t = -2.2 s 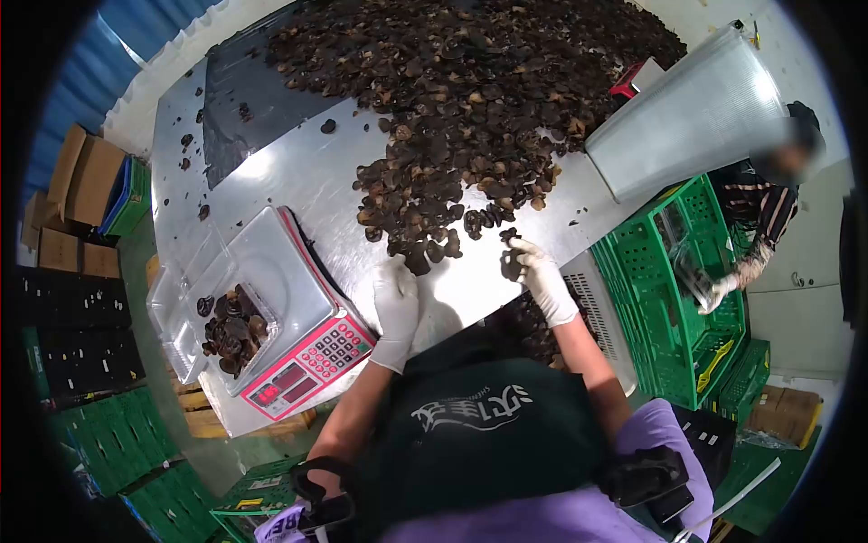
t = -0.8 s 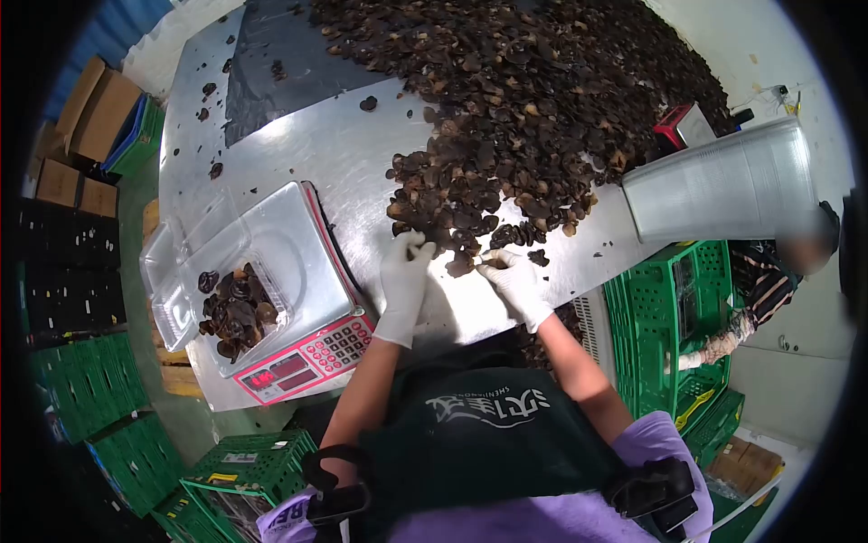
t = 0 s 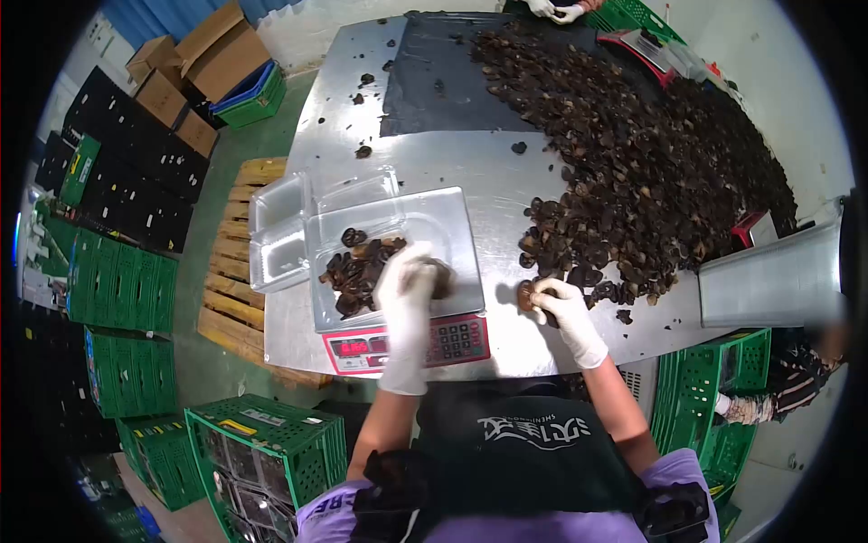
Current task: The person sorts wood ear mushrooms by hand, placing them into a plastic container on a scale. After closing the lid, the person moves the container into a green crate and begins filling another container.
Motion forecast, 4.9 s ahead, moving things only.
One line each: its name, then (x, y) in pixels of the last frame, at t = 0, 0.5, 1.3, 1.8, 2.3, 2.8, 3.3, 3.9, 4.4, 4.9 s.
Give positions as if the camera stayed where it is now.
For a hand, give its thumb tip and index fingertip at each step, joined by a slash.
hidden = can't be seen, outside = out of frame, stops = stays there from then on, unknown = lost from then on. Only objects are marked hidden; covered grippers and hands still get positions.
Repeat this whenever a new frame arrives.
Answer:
clear plastic clamshell container: (364, 265) (364, 265) (364, 265) (364, 265) (364, 265) (364, 265) (371, 268) (370, 268) (378, 273) (272, 407)
small bunch of dark wood ear mushrooms: (430, 278) (348, 273) hidden hidden hidden hidden hidden hidden hidden hidden
small bunch of brown wood ear mushrooms: (533, 297) (389, 260) hidden hidden hidden hidden hidden hidden hidden hidden
left hand: (424, 269)/(427, 253) (330, 273)/(330, 258) (277, 275)/(299, 262) (267, 236)/(272, 235) (335, 278)/(319, 247) (331, 241)/(325, 219) (340, 259)/(338, 248) (288, 221)/(309, 223) (334, 318)/(335, 315) (279, 461)/(274, 456)
right hand: (534, 297)/(532, 299) (377, 264)/(383, 249) (285, 309)/(281, 254) (554, 317)/(555, 307) (552, 318)/(551, 311) (557, 308)/(554, 305) (548, 308)/(547, 304) (428, 297)/(422, 288) (418, 302)/(414, 292) (302, 410)/(291, 408)

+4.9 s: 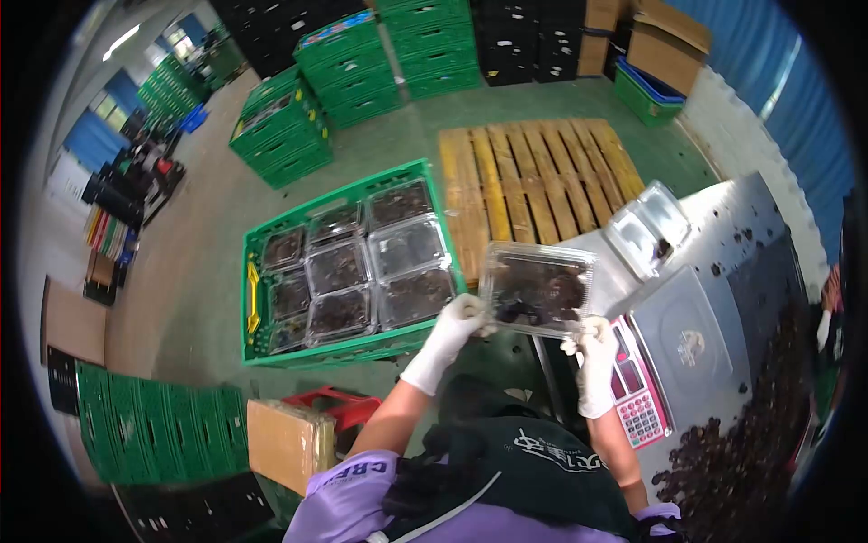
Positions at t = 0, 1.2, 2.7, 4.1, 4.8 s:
clear plastic clamshell container: (537, 291) (347, 312) (344, 313) (331, 309) (329, 313)
left hand: (485, 318)/(484, 309) (350, 336)/(306, 309) (311, 333)/(301, 294) (326, 340)/(326, 337) (325, 336)/(320, 330)
right hand: (580, 337)/(581, 327) (564, 396)/(559, 393) (557, 388)/(557, 386) (366, 361)/(385, 338) (369, 348)/(379, 337)

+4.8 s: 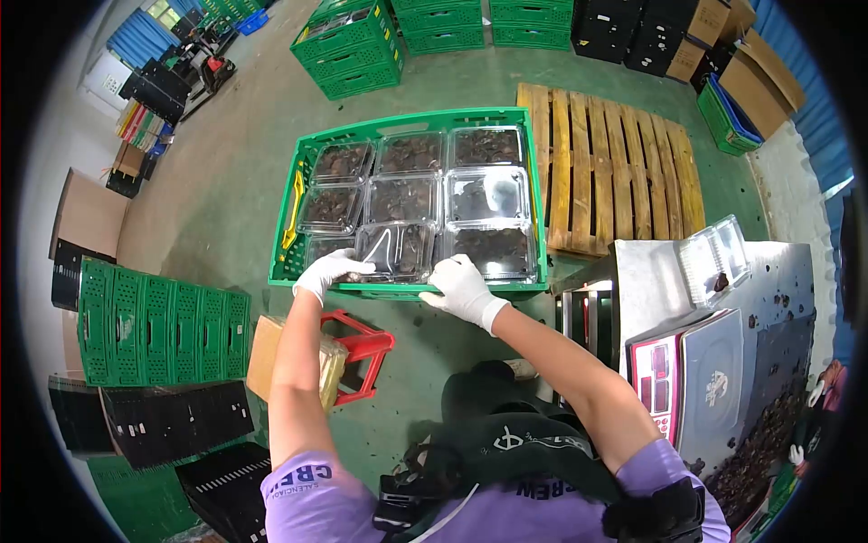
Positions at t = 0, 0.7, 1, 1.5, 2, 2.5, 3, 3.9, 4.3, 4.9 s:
clear plastic clamshell container: (393, 251) (489, 269) (489, 269) hidden hidden hidden hidden hidden hidden hidden
clear plastic clamshell container: (713, 261) (713, 261) (713, 261) (727, 272) (724, 362) (719, 377) stops
single brown wood ear mushroom: (720, 282) (720, 282) (720, 282) (725, 280) (712, 357) (706, 361) stops
dark wood ear mushroom piece: hidden hidden (615, 540) (615, 540) (615, 540) (615, 542) outside hidden hidden hidden
left hand: (374, 271)/(365, 262) (612, 319)/(622, 304) (709, 295)/(704, 295) (703, 286)/(716, 279) (693, 386)/(701, 395) (644, 499)/(654, 500) (634, 503)/(643, 499) (628, 513)/(648, 513) (633, 501)/(669, 486) (632, 508)/(644, 507)
right hand: (424, 297)/(438, 287) (598, 382)/(598, 376) (625, 464)/(624, 461) (586, 503)/(586, 500) (620, 518)/(624, 516) (616, 537)/outside outside outside (634, 527)/(643, 531) outside

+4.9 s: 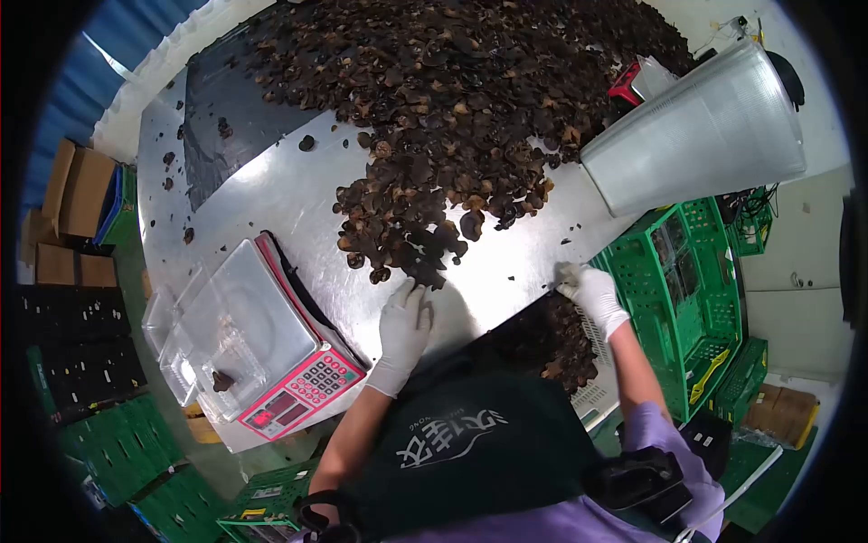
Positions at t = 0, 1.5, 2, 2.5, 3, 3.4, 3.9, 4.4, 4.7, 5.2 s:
left hand: (426, 309)/(419, 288) (393, 318)/(368, 287) (386, 313)/(371, 289) (388, 316)/(370, 288) (374, 218)/(374, 213) (416, 256)/(415, 244) (405, 311)/(399, 288) (407, 324)/(397, 298) (406, 323)/(396, 300) (425, 301)/(427, 285)
right hand: (552, 286)/(556, 270) (416, 220)/(408, 195) (441, 257)/(426, 231) (389, 245)/(379, 232) (441, 281)/(436, 272) (560, 285)/(559, 281) (450, 241)/(450, 226) (450, 225)/(450, 210) (450, 228)/(448, 222) (499, 307)/(498, 289)

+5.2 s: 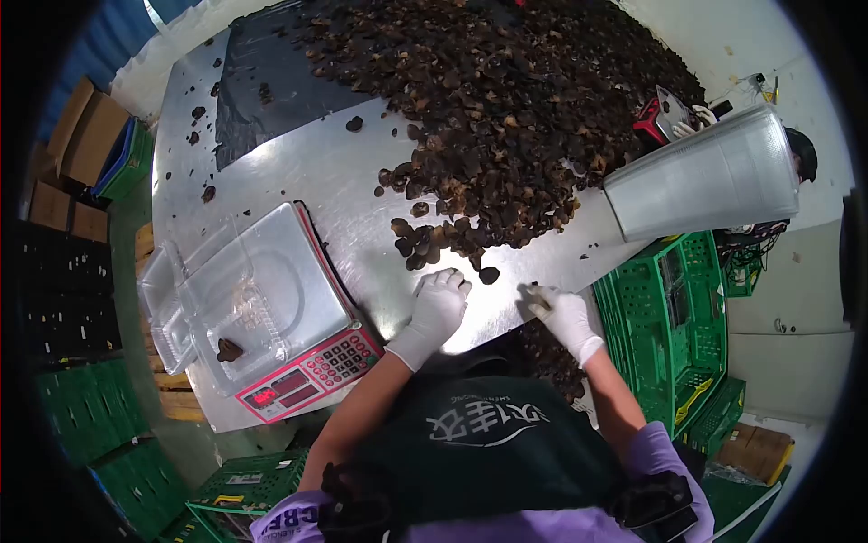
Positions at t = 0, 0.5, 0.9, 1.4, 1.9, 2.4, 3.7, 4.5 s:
left hand: (458, 293)/(461, 278) (403, 273)/(391, 262) (415, 261)/(410, 256) (402, 231)/(399, 223) (422, 238)/(416, 226) (400, 263)/(392, 250) (430, 254)/(426, 245) (412, 296)/(407, 228)
right hand: (529, 306)/(529, 289) (462, 251)/(468, 228) (477, 251)/(477, 244) (443, 246)/(440, 224) (466, 266)/(466, 243) (451, 221)/(448, 218) (481, 242)/(486, 234) (457, 304)/(474, 246)

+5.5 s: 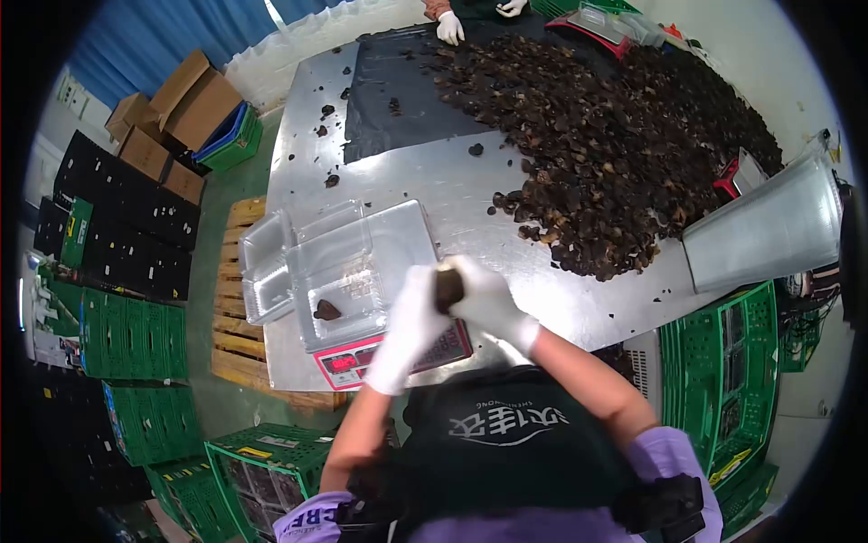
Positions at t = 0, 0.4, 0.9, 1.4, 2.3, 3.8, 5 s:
handful of dark wood ear mushrooms: (448, 288) (331, 303) (346, 303) stops
brown wood ear mushroom piece: hidden hidden hidden hidden hidden (599, 255) (602, 308)
left hand: (446, 311)/(440, 271) (338, 331)/(315, 278) (483, 312)/(491, 277) (550, 231)/(542, 227) (539, 282)/(536, 270) (562, 252)/(558, 242) (571, 266)/(568, 261)
right hand: (451, 302)/(445, 268) (351, 311)/(334, 271) (551, 268)/(553, 266) (583, 325)/(590, 311) (584, 270)/(593, 258) (598, 254)/(597, 253) (606, 305)/(604, 298)

